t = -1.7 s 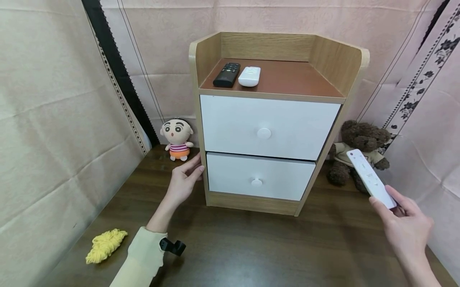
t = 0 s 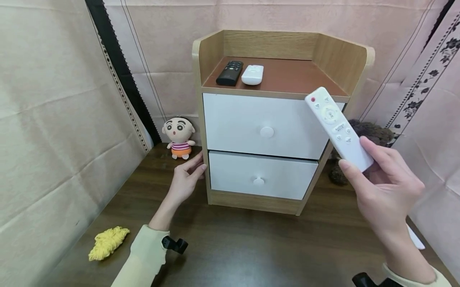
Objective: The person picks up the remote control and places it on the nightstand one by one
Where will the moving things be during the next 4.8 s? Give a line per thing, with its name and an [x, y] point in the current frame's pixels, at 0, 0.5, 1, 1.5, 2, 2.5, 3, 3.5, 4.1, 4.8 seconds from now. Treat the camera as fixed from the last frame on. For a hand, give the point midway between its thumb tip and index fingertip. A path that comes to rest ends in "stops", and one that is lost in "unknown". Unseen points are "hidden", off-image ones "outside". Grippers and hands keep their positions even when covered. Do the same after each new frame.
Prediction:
white remote control: [338, 128] [314, 76] [302, 51] [289, 62] [288, 68] [289, 74] [286, 77] [280, 77] stops
right hand: [353, 151] [327, 101] [312, 68] [296, 69] [295, 73] [294, 75] [285, 77] [282, 79] [287, 72] [353, 89]

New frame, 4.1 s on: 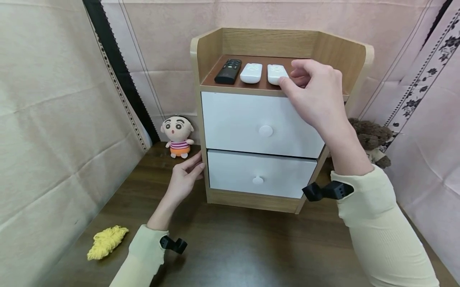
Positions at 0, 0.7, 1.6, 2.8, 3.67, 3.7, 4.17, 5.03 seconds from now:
white remote control: [410, 232] [410, 232] [410, 232] [410, 232] [400, 225] stops
right hand: [286, 71] [352, 87] [389, 176] [411, 226] [406, 233] [406, 233] [408, 235] [410, 236]

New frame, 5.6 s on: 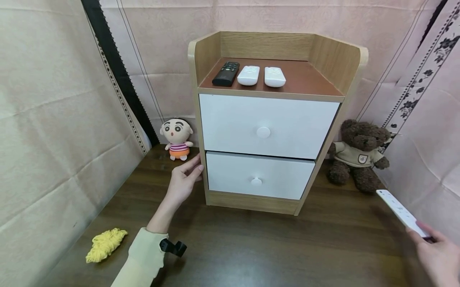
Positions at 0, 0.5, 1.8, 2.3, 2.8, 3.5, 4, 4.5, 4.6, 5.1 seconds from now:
white remote control: [397, 207] [395, 190] [375, 155] [384, 144] [381, 136] [353, 99] [342, 75] [320, 76] [316, 74] [305, 78]

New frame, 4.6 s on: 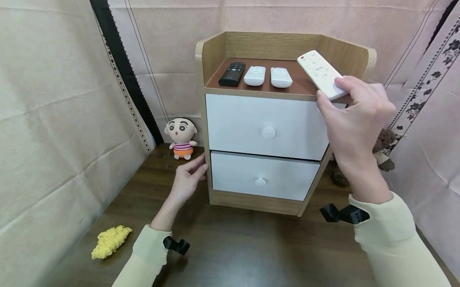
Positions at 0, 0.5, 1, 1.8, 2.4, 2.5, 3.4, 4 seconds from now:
white remote control: [323, 75] [311, 79] [309, 81] stops
right hand: [330, 85] [316, 80] [311, 79] [313, 82] [314, 81] [313, 81] [310, 79] [309, 80]

